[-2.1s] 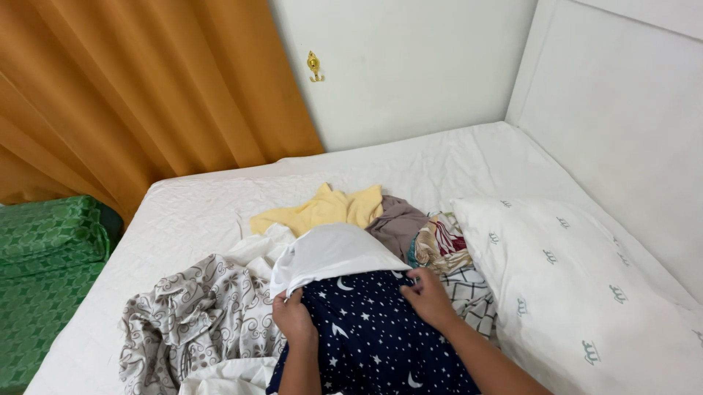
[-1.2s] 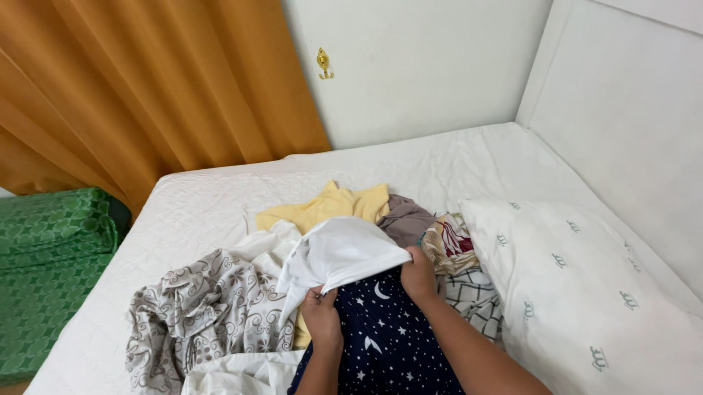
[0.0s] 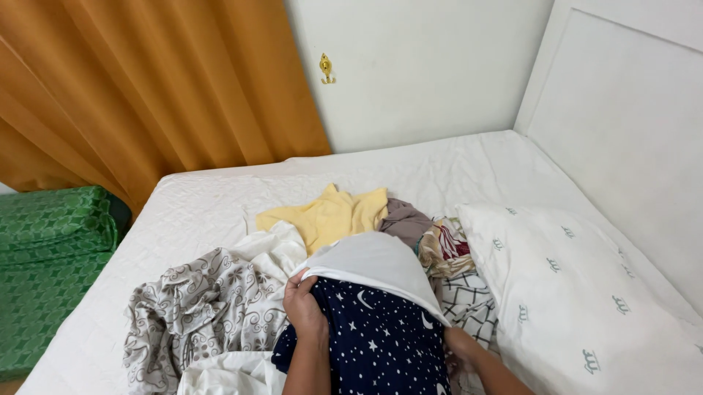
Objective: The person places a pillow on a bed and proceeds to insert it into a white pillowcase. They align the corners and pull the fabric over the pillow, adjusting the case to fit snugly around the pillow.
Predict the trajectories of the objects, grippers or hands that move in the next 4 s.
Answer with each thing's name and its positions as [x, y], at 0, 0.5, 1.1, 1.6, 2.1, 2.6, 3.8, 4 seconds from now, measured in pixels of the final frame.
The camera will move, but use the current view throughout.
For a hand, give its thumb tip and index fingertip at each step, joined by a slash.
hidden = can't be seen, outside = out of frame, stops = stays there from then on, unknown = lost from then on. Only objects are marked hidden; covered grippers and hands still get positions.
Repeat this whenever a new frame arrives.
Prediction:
navy pillow with moons and stars: [373, 335] [377, 312] [385, 317] [379, 330] [365, 340] [374, 312] [375, 329] [376, 331]
white pillowcase: [371, 263] [370, 236] [351, 251] [355, 255] [368, 254] [378, 222] [383, 237] [383, 240]
left hand: [314, 276]/[308, 269] [331, 271]/[301, 266] [402, 314]/[354, 275] [349, 309]/[351, 296] [335, 288]/[332, 283] [354, 253]/[352, 246] [376, 286]/[376, 259] [380, 288]/[381, 264]
right hand: [444, 331]/[440, 339] [430, 264]/[422, 267] [389, 266]/[385, 260] [396, 289]/[394, 275] [375, 302]/[372, 289] [402, 252]/[400, 245] [382, 273]/[385, 268] [394, 275]/[394, 271]

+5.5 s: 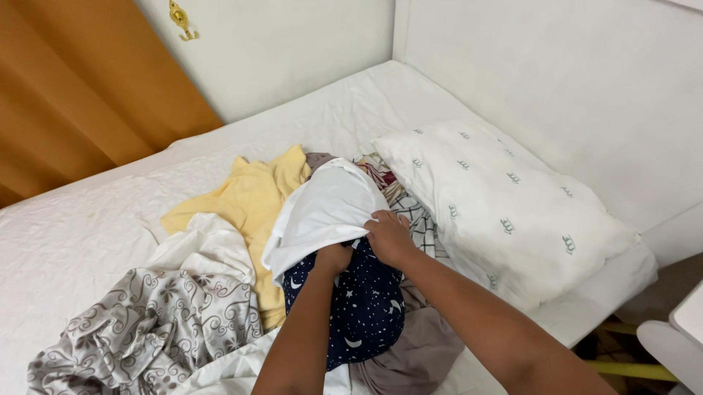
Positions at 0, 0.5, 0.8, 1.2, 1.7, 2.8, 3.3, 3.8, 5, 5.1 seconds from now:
navy pillow with moons and stars: [355, 287] [354, 292] [352, 298] [346, 302] [348, 310] [355, 297] [357, 310] [354, 275] [407, 240] [411, 237]
white pillowcase: [327, 208] [327, 212] [327, 209] [324, 214] [325, 220] [344, 216] [345, 224] [334, 205] [364, 185] [370, 185]
left hand: [351, 246]/[350, 229] [360, 249]/[356, 231] [372, 274]/[349, 232] [354, 268]/[342, 246] [345, 267]/[337, 254] [364, 247]/[352, 231] [356, 273]/[347, 259] [327, 257]/[317, 245] [349, 222]/[342, 225] [353, 223]/[347, 227]
right hand: [371, 237]/[366, 229] [370, 238]/[366, 233] [367, 237]/[368, 230] [369, 250]/[367, 247] [371, 275]/[366, 266] [354, 319]/[364, 257] [382, 310]/[367, 263] [377, 240]/[379, 225] [443, 191]/[448, 188] [445, 189]/[450, 187]

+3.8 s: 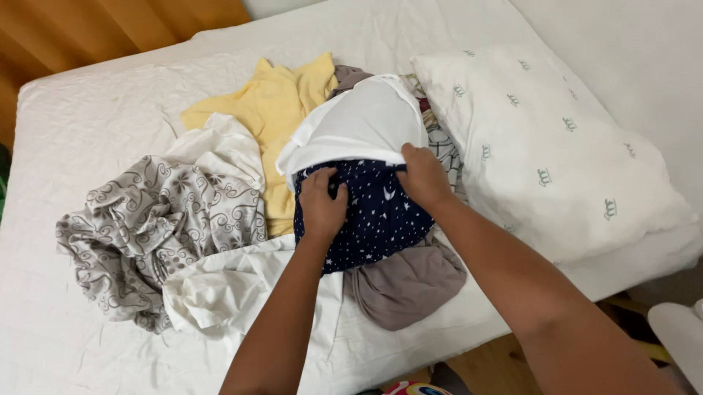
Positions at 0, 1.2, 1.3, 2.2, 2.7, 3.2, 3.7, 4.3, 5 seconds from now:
navy pillow with moons and stars: [368, 206] [432, 178] [436, 176] [465, 173] [500, 143] [439, 138] [437, 171] [430, 167] [451, 210]
white pillowcase: [357, 126] [395, 109] [402, 109] [402, 127] [394, 109] [405, 43] [363, 117] [353, 118] [379, 140]
left hand: [342, 183]/[333, 168] [372, 149]/[363, 152] [375, 151]/[368, 154] [439, 183]/[435, 151] [433, 119]/[428, 110] [535, 61]/[550, 48] [442, 109]/[441, 91] [358, 144]/[358, 143] [477, 147]/[469, 126]
right hand: [399, 173]/[405, 156] [485, 129]/[492, 126] [487, 127]/[493, 126] [501, 130]/[497, 132] [453, 194]/[458, 116] [453, 131]/[474, 92] [442, 141]/[455, 125] [453, 135]/[465, 125] [466, 150]/[460, 154]

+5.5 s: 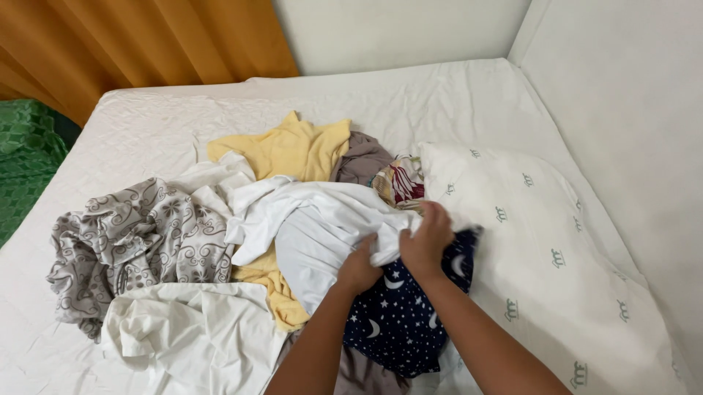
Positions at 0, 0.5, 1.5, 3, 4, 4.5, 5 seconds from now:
navy pillow with moons and stars: [401, 298] [400, 303] [392, 305] [305, 304] [272, 311] [269, 316] [242, 317]
white pillowcase: [324, 228] [322, 233] [327, 233] [295, 202] [291, 209] [290, 224] [282, 234]
left hand: [378, 271]/[373, 233] [374, 288]/[371, 242] [324, 265]/[273, 277] [275, 257]/[271, 233] [263, 261]/[260, 236] [266, 255]/[267, 237] [232, 168]/[232, 157]
right hand: [407, 231]/[425, 203] [374, 266]/[375, 226] [372, 286]/[394, 239] [331, 191]/[332, 189] [340, 164]/[349, 157] [283, 200]/[306, 173] [260, 247]/[271, 220]

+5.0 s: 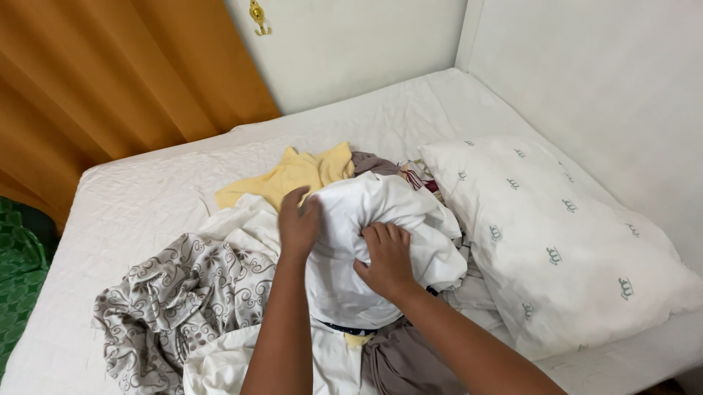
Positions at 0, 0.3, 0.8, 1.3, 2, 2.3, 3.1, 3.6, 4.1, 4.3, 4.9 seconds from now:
left hand: [313, 196]/[305, 188] [337, 183]/[338, 198] [320, 193]/[316, 192] [294, 227]/[292, 224] [353, 210]/[334, 203] [344, 215]/[332, 222] [314, 230]/[316, 228] [328, 235]/[322, 217] [329, 212]/[326, 209] [348, 200]/[348, 179] [302, 200]/[317, 189]
right hand: [356, 261]/[364, 232] [359, 263]/[363, 234] [360, 260]/[367, 229] [355, 264]/[365, 219] [352, 277]/[349, 236] [354, 282]/[350, 244] [353, 261]/[363, 223] [355, 258]/[362, 215] [354, 278]/[360, 237] [350, 290]/[351, 248] [350, 282]/[356, 233]

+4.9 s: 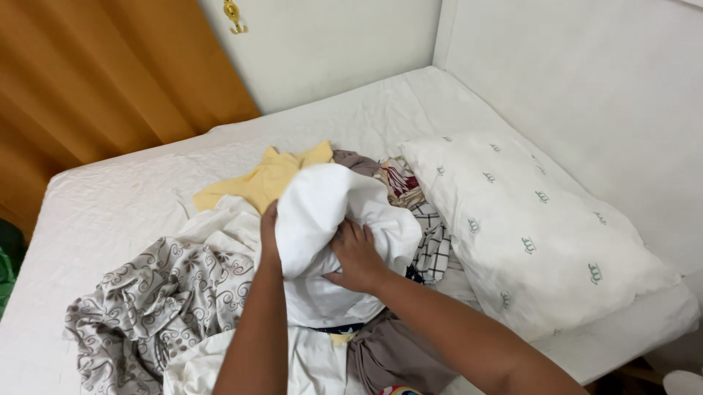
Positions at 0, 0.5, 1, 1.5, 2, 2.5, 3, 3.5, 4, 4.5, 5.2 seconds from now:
navy pillow with moons and stars: [346, 328] [342, 324] [348, 324] [350, 331] [344, 319] [338, 316] [337, 317] [348, 309] [360, 316] [367, 306] [347, 287]
white pillowcase: [341, 241] [334, 236] [329, 232] [324, 247] [334, 232] [333, 230] [331, 233] [332, 219] [327, 236] [325, 229] [316, 205]
left hand: [276, 197]/[290, 186] [299, 219]/[297, 212] [263, 177]/[265, 187] [255, 219]/[252, 224] [285, 225]/[283, 212] [271, 221]/[274, 227] [268, 266]/[266, 272] [326, 253]/[314, 208] [323, 269]/[315, 254] [309, 266]/[300, 249] [328, 280]/[309, 230]
right hand: [327, 278]/[331, 228] [335, 246]/[336, 237] [315, 265]/[319, 260] [323, 292]/[327, 278] [322, 276]/[325, 246] [320, 263]/[310, 206] [323, 261]/[327, 209] [345, 247]/[336, 217] [370, 199]/[370, 212] [376, 174]/[374, 155] [348, 278]/[347, 244]

